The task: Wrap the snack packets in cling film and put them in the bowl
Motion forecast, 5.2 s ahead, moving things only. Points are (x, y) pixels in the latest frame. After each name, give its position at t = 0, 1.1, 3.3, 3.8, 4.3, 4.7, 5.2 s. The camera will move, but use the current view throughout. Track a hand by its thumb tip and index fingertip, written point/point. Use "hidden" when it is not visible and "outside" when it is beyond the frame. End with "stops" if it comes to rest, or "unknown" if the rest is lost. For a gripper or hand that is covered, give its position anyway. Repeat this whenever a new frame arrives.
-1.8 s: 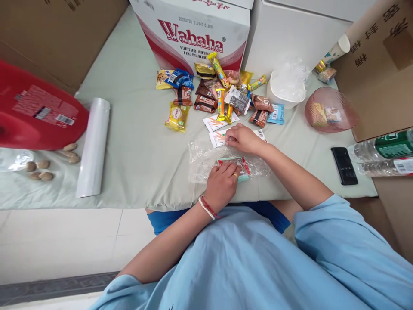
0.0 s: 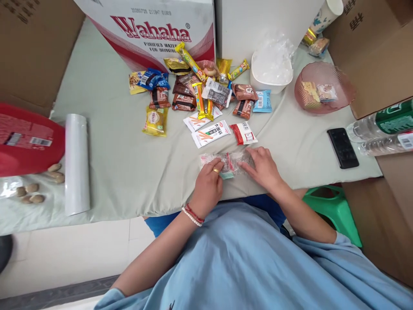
green and red snack packet: (223, 164) (219, 166) (315, 87) (320, 87) stops
clear cling film sheet: (230, 163) (228, 167) (315, 87) (320, 87) stops
clear cling film sheet: hidden hidden hidden hidden (236, 133) (234, 165) (225, 169)
left hand: (216, 175)/(226, 162) (222, 182)/(231, 167) (176, 189)/(176, 186) (174, 187)/(176, 184) (190, 161)/(198, 154) (218, 164)/(218, 169) (222, 200)/(229, 201)
right hand: (241, 160)/(244, 151) (244, 162)/(246, 164) (317, 74)/(321, 81) (238, 62)/(243, 50) (245, 135)/(248, 132) (252, 155)/(253, 154) (244, 152)/(248, 154)

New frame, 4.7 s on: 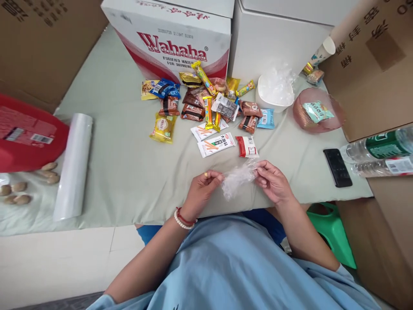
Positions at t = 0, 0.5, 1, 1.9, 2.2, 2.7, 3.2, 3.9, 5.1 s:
clear cling film sheet: (239, 177) (230, 181) (232, 181) (215, 176) (219, 177) (221, 181) (217, 180) (210, 179) (203, 192)
dark snack packet with white edges: (225, 107) (225, 107) (225, 107) (225, 107) (225, 107) (225, 107) (225, 107) (225, 107) (195, 178)
left hand: (225, 176)/(222, 180) (226, 212)/(234, 215) (230, 185)/(223, 179) (174, 197)/(166, 186) (193, 189)/(199, 182) (208, 175)/(212, 172) (203, 194)/(194, 172) (199, 191)/(198, 173) (187, 178)/(182, 159)
right hand: (257, 169)/(257, 168) (250, 165)/(252, 167) (247, 169)/(249, 173) (241, 184)/(238, 162) (243, 155)/(242, 159) (232, 216)/(229, 220) (216, 202)/(206, 191) (204, 191)/(199, 176) (206, 186)/(192, 161)

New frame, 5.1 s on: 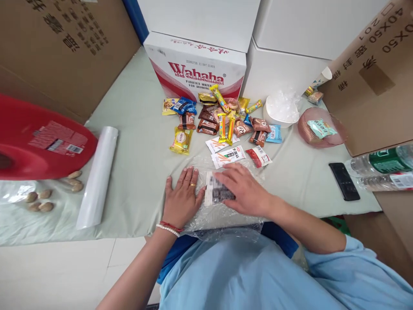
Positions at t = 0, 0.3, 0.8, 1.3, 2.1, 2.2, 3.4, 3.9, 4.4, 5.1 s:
dark snack packet with white edges: (219, 188) (221, 196) (223, 196) (223, 196) (223, 196) (223, 196) (220, 195) (224, 192) (231, 187) (215, 189)
brown snack packet with black stripe: (258, 138) (258, 138) (258, 138) (261, 131) (231, 196) (231, 196) (224, 194) (228, 192) (237, 185) (219, 194)
left hand: (203, 188)/(198, 169) (203, 187)/(197, 169) (199, 192)/(194, 172) (199, 192)/(194, 173) (200, 192)/(195, 173) (200, 192)/(195, 173) (200, 192)/(195, 174) (200, 192)/(195, 173) (200, 192)/(195, 174) (197, 193)/(191, 174)
right hand: (223, 196)/(212, 172) (222, 207)/(217, 187) (245, 165)/(239, 157) (258, 130)/(256, 131) (239, 199)/(223, 190) (238, 201)/(223, 188) (224, 205)/(217, 191) (227, 202)/(221, 185) (235, 192)/(227, 176) (222, 211)/(213, 191)

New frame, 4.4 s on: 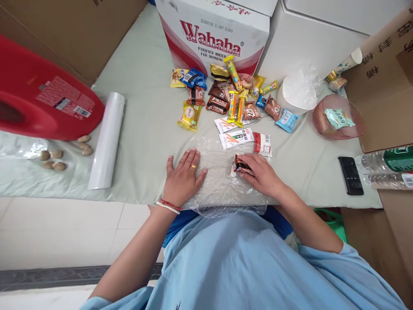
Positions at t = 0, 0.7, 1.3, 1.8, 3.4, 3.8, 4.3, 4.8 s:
clear cling film sheet: (221, 178) (221, 182) (225, 183) (224, 168) (224, 173) (230, 174) (236, 176) (223, 171)
dark snack packet with white edges: (237, 167) (221, 168) (226, 169) (226, 169) (222, 170) stops
brown snack packet with black stripe: (243, 166) (224, 173) (227, 175) (227, 175) (223, 174) (226, 174) (226, 174) (223, 172)
left hand: (205, 170)/(201, 151) (202, 170)/(197, 152) (190, 205)/(198, 205) (194, 158)/(190, 155) (195, 156)/(191, 153) (222, 174)/(218, 176) (233, 186)/(238, 182) (230, 194)/(235, 192)
right hand: (240, 173)/(234, 157) (226, 189)/(218, 170) (258, 201)/(250, 201) (254, 171)/(260, 181) (230, 186)/(215, 182) (229, 185)/(217, 185) (253, 177)/(255, 168) (230, 171)/(225, 171)

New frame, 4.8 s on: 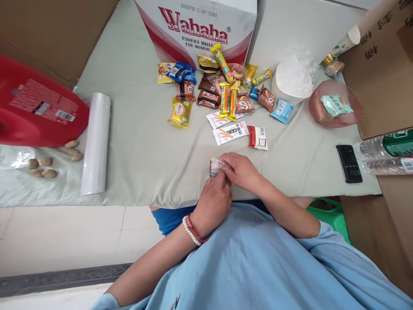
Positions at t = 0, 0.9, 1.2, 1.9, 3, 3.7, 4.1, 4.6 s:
clear cling film sheet: (219, 167) (240, 170) (254, 166) (329, 101) stops
dark snack packet with white edges: (218, 166) (239, 170) (253, 166) (328, 101) stops
clear cling film sheet: hidden hidden hidden hidden (272, 140) (251, 180) (239, 167) (221, 165)
left hand: (226, 191)/(232, 188) (250, 197)/(259, 190) (234, 193)/(245, 189) (182, 182)/(184, 178) (185, 179)/(188, 176) (236, 184)/(222, 184) (205, 164)/(196, 161) (194, 165)/(193, 154)
right hand: (226, 167)/(221, 167) (248, 166)/(243, 166) (262, 164)/(256, 159) (325, 104)/(329, 104) (289, 129)/(287, 132) (270, 163)/(267, 164) (278, 159)/(275, 159) (253, 187)/(241, 191)

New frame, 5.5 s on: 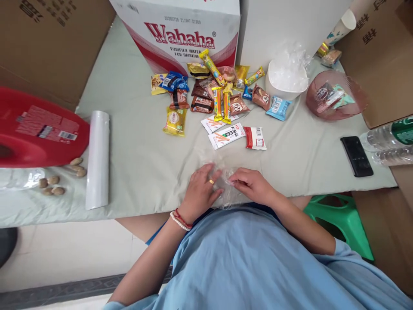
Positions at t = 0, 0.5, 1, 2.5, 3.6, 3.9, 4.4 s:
clear cling film sheet: (225, 181) (266, 169) (238, 182) hidden hidden hidden hidden
clear cling film sheet: hidden hidden hidden hidden hidden (289, 65) (222, 168)
left hand: (220, 187)/(223, 175) (248, 201)/(249, 182) (243, 184)/(241, 190) (172, 183)/(177, 178) (170, 183)/(175, 179) (170, 185)/(174, 182) (217, 178)/(215, 169)
right hand: (232, 181)/(227, 182) (261, 155)/(259, 158) unknown

